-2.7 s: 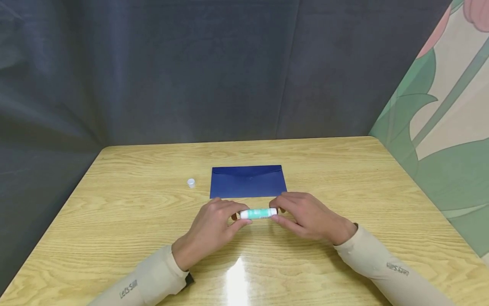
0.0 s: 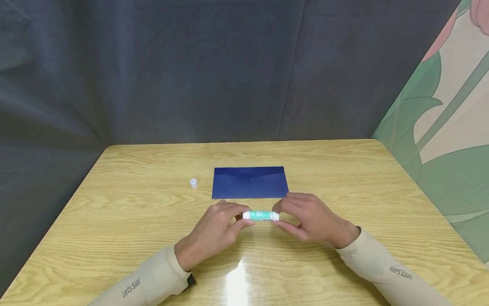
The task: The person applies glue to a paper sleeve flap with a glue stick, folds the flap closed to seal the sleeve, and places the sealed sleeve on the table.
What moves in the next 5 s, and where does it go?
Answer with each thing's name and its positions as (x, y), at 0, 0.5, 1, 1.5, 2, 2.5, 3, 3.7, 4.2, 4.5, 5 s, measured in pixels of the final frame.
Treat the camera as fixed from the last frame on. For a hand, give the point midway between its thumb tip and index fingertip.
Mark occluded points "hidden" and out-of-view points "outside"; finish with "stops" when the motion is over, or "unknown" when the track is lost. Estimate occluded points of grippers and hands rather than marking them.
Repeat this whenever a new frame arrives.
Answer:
green and white glue stick: (261, 216) (260, 216) (262, 218) (267, 226) (270, 216) (278, 205) (282, 201) (281, 203) (275, 212) (274, 212) (276, 208)
small white glue stick cap: (193, 183) (193, 183) (193, 183) (193, 183) (193, 183) (195, 185) (197, 186) (199, 197) (215, 199) (225, 210) (236, 208)
left hand: (259, 221) (257, 222) (258, 224) (265, 231) (238, 203) (209, 186) (202, 188) (205, 198) (220, 203) (231, 212) (243, 210)
right hand: (279, 219) (279, 217) (277, 222) (269, 228) (273, 220) (281, 207) (285, 202) (284, 205) (278, 213) (277, 215) (279, 210)

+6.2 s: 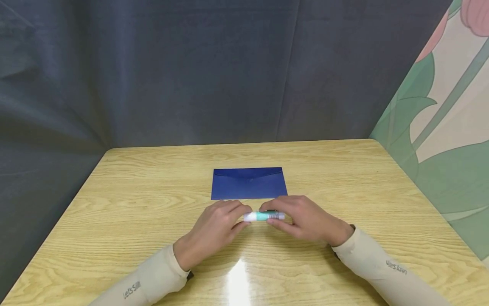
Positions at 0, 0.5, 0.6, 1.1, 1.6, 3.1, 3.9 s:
left hand: (256, 220) (254, 218) (254, 217) (254, 212) (251, 211) (249, 216) (250, 218)

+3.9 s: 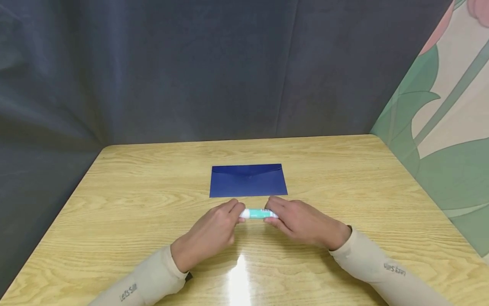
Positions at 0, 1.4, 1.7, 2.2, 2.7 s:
green and white glue stick: (261, 213) (296, 185) (294, 187) (292, 187) (292, 181)
small white glue stick cap: (244, 213) (291, 179) (288, 178) (288, 177) (290, 171)
left hand: (249, 217) (241, 220) (242, 228) (242, 229) (243, 233)
right hand: (274, 221) (302, 186) (300, 190) (298, 195) (300, 188)

